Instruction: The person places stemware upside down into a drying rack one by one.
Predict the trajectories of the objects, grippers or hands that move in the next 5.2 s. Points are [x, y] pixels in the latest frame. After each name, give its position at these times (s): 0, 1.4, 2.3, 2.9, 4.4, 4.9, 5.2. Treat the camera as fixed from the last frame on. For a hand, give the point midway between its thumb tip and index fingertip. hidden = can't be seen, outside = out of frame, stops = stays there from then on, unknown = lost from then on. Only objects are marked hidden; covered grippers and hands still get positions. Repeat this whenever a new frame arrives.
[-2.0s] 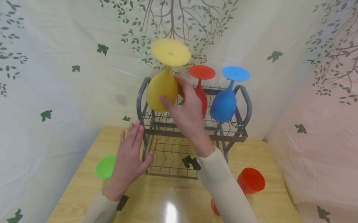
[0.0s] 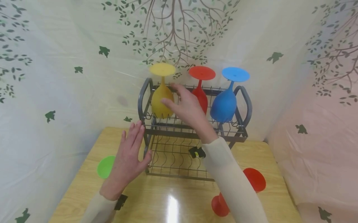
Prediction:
green plastic goblet: [107, 168] [107, 168] [107, 168] [117, 168] [117, 174] [124, 173] [133, 173]
left hand: [147, 139] [139, 148] [113, 165] [116, 164] [111, 169] [115, 168] [121, 166]
right hand: [167, 92] [205, 133] [196, 163] [187, 175] [186, 181] [187, 181] [190, 181]

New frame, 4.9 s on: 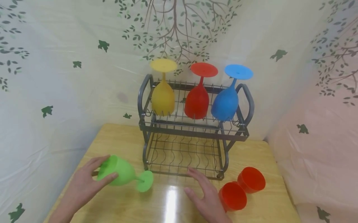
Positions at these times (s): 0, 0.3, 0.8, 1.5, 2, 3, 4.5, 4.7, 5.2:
green plastic goblet: [123, 173] [132, 173] [147, 170] [169, 172] [175, 172] [183, 172] [196, 165] [198, 162] [202, 157]
left hand: [114, 164] [120, 163] [128, 163] [148, 167] [155, 168] [167, 169] [150, 164] stops
right hand: [187, 179] [189, 179] [195, 177] [205, 175] [203, 176] [194, 173] [202, 164] [203, 160] [206, 155]

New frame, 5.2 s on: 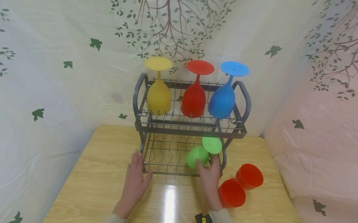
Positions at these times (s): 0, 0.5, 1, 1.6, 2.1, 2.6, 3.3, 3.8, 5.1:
green plastic goblet: [200, 155] [205, 153] stops
right hand: [203, 153] [210, 151] [211, 151] [210, 150] [204, 159] [207, 171] [242, 170] [257, 168] [266, 173]

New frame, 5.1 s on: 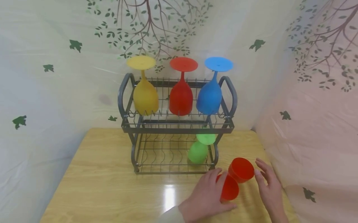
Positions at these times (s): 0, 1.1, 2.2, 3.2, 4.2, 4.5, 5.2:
red plastic goblet: [228, 189] [228, 195] [204, 188] [186, 180] [179, 175] stops
left hand: [232, 187] [230, 192] [208, 183] [175, 170] [163, 170] [164, 171] [166, 173]
right hand: [256, 166] [257, 168] [251, 171] [231, 169] [219, 172] [215, 172] [194, 178]

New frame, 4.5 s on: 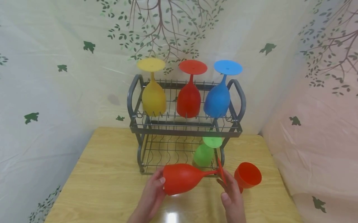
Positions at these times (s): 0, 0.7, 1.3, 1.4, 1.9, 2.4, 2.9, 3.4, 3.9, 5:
red plastic goblet: [187, 177] [189, 179] [189, 180] [189, 180] [190, 178] [189, 173] [188, 165] [186, 158] [184, 155] [182, 153]
left hand: [170, 173] [172, 175] [172, 176] [172, 176] [158, 168] [149, 164] stops
right hand: [221, 176] [200, 181] [196, 179] [196, 179] [195, 178] [195, 173] [193, 164] [189, 158] [186, 155] [184, 151]

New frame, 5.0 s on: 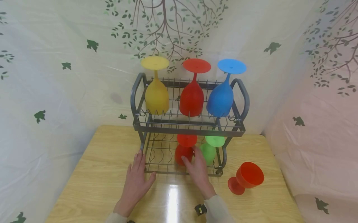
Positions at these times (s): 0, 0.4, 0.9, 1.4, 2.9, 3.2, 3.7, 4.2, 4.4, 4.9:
right hand: [186, 150] [187, 150] [194, 155] [208, 162] [262, 168] [263, 171] [257, 174] [253, 175] [253, 175] [249, 178]

